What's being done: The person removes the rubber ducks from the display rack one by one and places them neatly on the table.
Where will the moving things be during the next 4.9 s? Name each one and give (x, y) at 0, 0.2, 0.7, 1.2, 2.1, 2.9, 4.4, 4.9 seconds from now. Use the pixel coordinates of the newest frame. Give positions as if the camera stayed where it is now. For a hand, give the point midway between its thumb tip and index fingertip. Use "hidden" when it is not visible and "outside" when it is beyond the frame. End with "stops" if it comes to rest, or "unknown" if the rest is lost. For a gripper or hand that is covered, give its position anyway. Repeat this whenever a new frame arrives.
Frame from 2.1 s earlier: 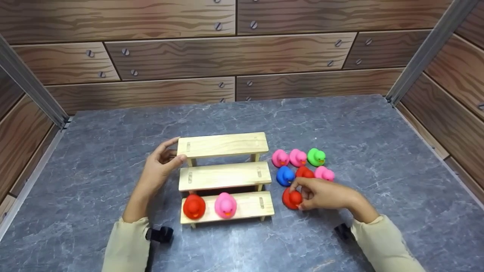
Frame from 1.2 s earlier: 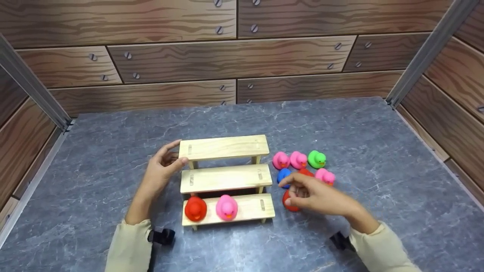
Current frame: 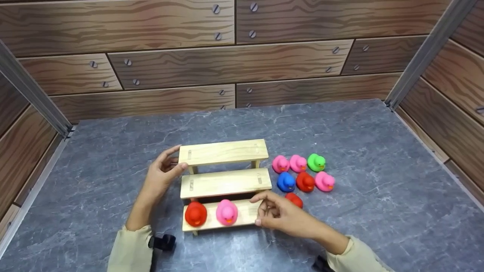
pink rubber duck: (227, 212) (227, 212) (227, 212) (227, 212) (232, 211) (255, 203) (302, 197) (318, 201)
right hand: (260, 213) (257, 213) (240, 214) (234, 217) (240, 217) (264, 209) (309, 203) (324, 206)

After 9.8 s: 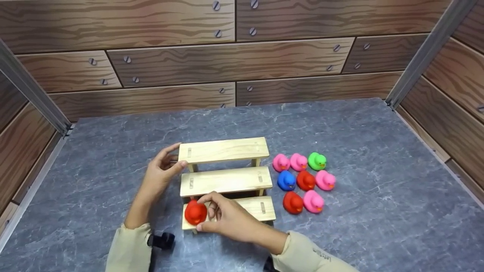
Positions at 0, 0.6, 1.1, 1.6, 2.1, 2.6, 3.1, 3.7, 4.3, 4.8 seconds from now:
red rubber duck: (196, 212) (195, 212) (198, 212) (216, 212) (243, 208) (270, 203) (304, 194) (333, 195) (341, 199) (335, 201)
right hand: (205, 217) (202, 218) (206, 218) (224, 218) (250, 215) (277, 209) (311, 200) (340, 199) (347, 203) (342, 205)

